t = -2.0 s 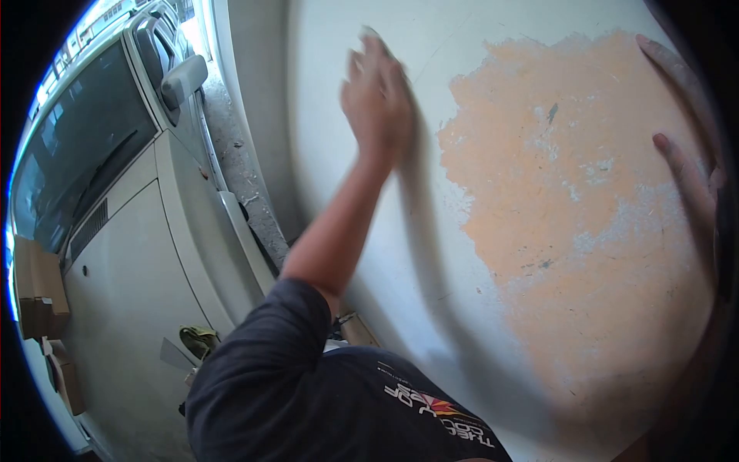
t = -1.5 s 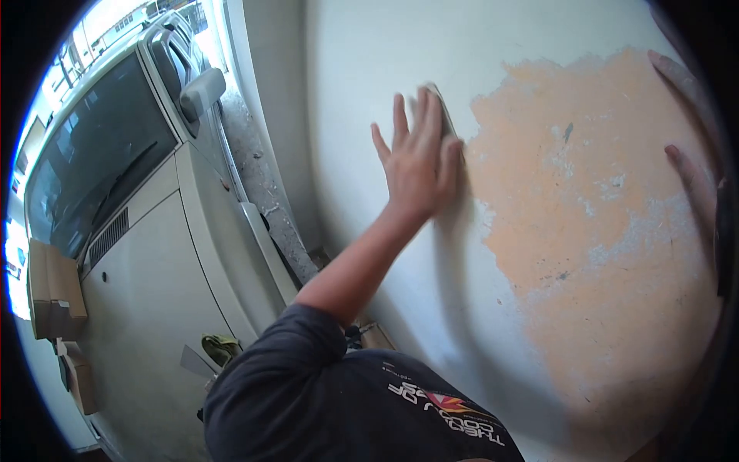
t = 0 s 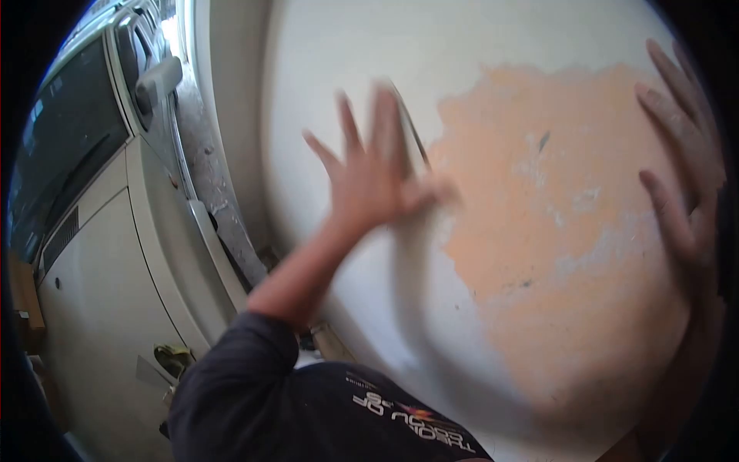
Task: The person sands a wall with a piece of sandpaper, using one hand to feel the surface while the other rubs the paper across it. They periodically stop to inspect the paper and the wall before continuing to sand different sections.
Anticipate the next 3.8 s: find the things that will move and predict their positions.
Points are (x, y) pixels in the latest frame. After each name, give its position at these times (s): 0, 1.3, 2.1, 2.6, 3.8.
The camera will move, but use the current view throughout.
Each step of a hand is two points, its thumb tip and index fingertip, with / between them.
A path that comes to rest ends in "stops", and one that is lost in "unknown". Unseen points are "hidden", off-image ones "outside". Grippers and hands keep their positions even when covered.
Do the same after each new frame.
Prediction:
small piece of sandpaper: (410, 121) (348, 109) (347, 95) (432, 169) hidden
left hand: (445, 186)/(387, 100) (362, 120)/(338, 111) (359, 132)/(342, 90) (453, 248)/(411, 134) (435, 221)/(396, 127)
right hand: (641, 165)/(636, 120) (629, 177)/(622, 130) (621, 180)/(615, 132) unknown

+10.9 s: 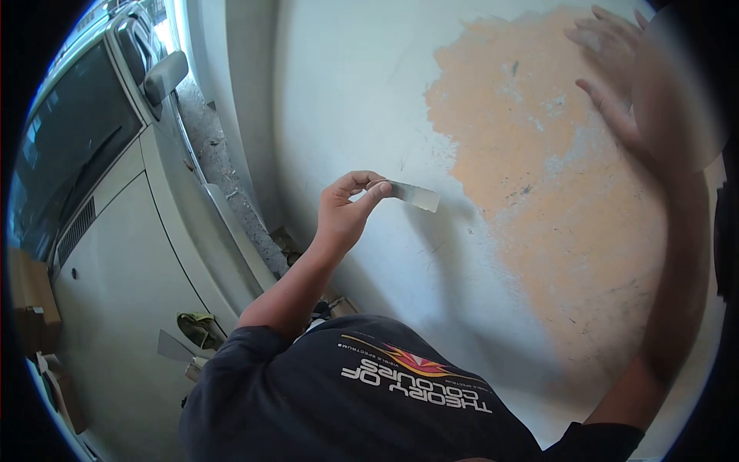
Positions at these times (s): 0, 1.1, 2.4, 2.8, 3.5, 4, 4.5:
small piece of sandpaper: (411, 194) (399, 150) (390, 57) (381, 63) (427, 139) (455, 194) (382, 77)
left hand: (387, 186)/(382, 185) (396, 147)/(389, 128) (428, 119)/(385, 82) (418, 107)/(375, 70) (454, 177)/(416, 119) (465, 209)/(455, 200) (419, 108)/(370, 71)

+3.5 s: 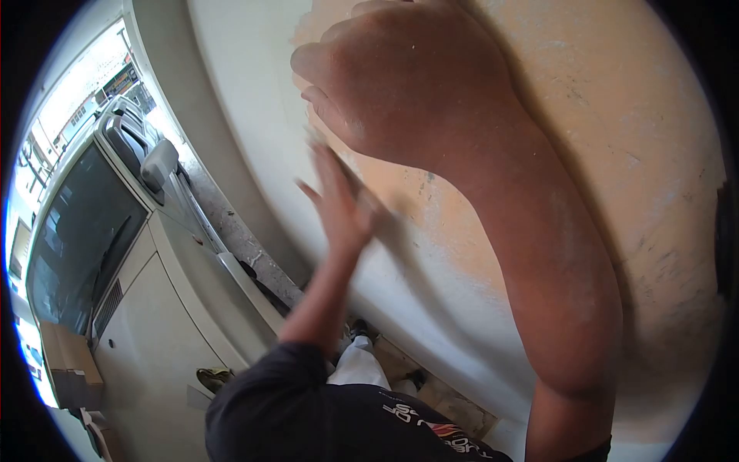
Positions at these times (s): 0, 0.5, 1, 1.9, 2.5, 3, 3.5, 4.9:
small piece of sandpaper: (337, 163) (388, 209) (287, 121) hidden hidden hidden hidden hidden
left hand: (376, 192)/(326, 147) (406, 221)/(391, 216) (328, 135)/(281, 118) (334, 154)/(294, 131) (259, 123)/(249, 128) (236, 97)/(244, 108) (256, 31)/(223, 33) (324, 121)/(275, 120)
right hand: (340, 119)/(353, 117) (349, 127)/(361, 128) (356, 132)/(367, 135) (370, 111)/(378, 118) (343, 118)/(353, 128) (338, 96)/(352, 91) (339, 99)/(350, 105) (327, 130)/(344, 131)

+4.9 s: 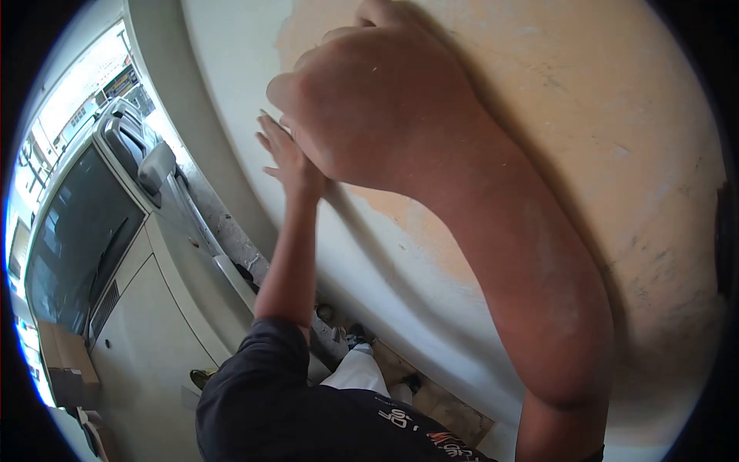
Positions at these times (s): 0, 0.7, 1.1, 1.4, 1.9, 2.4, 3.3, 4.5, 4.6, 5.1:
small piece of sandpaper: hidden (380, 223) (379, 213) (384, 225) hidden hidden hidden hidden (581, 436) (582, 440)
left hand: (312, 124)/(266, 123) (415, 274)/(354, 204) (404, 235)/(352, 180) (386, 253)/(384, 227) (347, 297)/(336, 282) (399, 339)/(399, 305) (616, 381)/(644, 344) (608, 374)/(636, 356) (603, 376)/(633, 358) (577, 396)/(619, 388)
right hand: (305, 131)/(323, 132) (305, 115)/(326, 116) (306, 115)/(329, 116) (304, 117)/(329, 116) (339, 302)/(337, 262) (609, 413)/(621, 402) (628, 428)/(632, 438) (573, 423)/(570, 431) (583, 429)/(577, 438) (581, 422)/(576, 436)

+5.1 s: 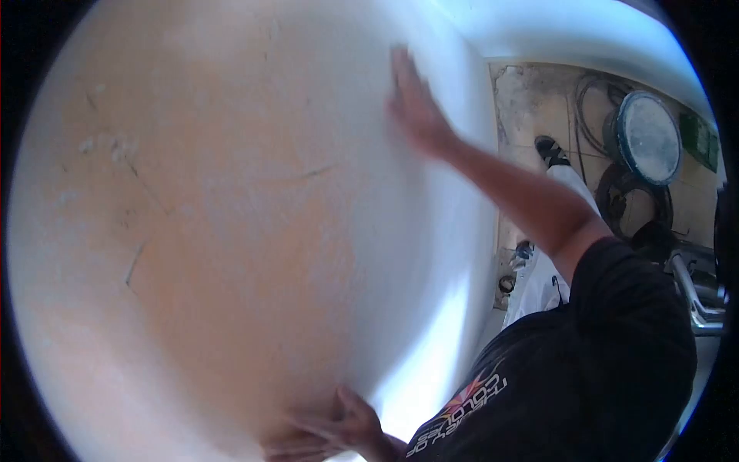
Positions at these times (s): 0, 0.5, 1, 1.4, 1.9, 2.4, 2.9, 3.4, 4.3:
small piece of sandpaper: (397, 27) (401, 10) (386, 4) (400, 12) (394, 23) hidden hidden hidden (423, 33)
left hand: (341, 386)/(282, 413) (353, 329)/(282, 338) unknown
right hand: (372, 110)/(402, 50) (379, 46)/(402, 20) (362, 60)/(391, 11) (366, 54)/(398, 17) (364, 55)/(402, 20) (361, 158)/(394, 80) (361, 110)/(395, 47) (298, 44)/outside (400, 45)/(430, 34)

